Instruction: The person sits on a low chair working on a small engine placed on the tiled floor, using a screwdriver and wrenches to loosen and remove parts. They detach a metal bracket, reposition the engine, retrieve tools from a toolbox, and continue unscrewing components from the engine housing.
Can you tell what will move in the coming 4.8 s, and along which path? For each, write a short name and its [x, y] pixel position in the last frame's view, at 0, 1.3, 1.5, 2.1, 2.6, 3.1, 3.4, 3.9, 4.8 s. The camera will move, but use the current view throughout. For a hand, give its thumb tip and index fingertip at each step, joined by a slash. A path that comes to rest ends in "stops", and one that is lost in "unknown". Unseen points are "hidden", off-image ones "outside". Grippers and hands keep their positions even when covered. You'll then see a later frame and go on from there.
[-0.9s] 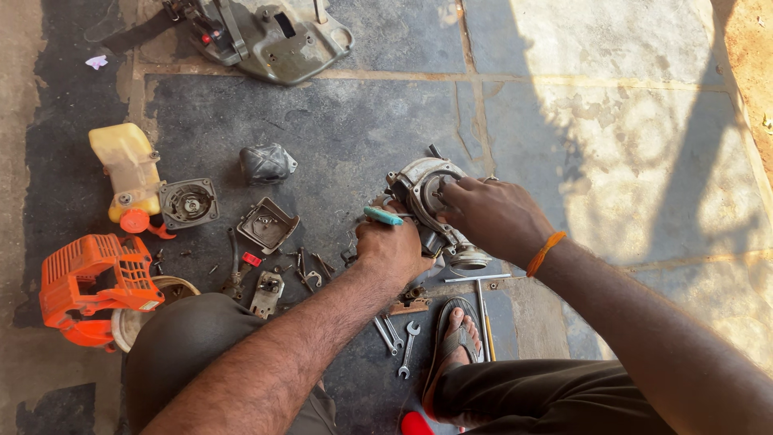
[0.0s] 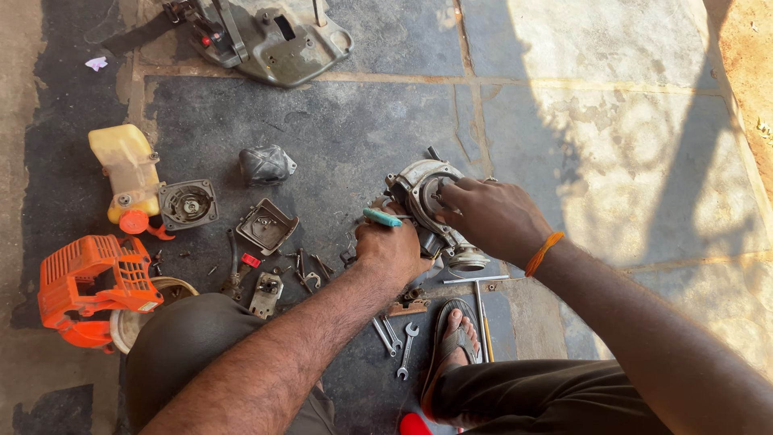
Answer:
right hand: [440, 218]/[452, 208] [441, 221]/[445, 209] [447, 218]/[441, 199] [448, 223]/[451, 208] [456, 216]/[451, 201] [461, 181]/[469, 182] [439, 188]/[458, 180] [445, 185]/[453, 182] [439, 184]/[458, 181]

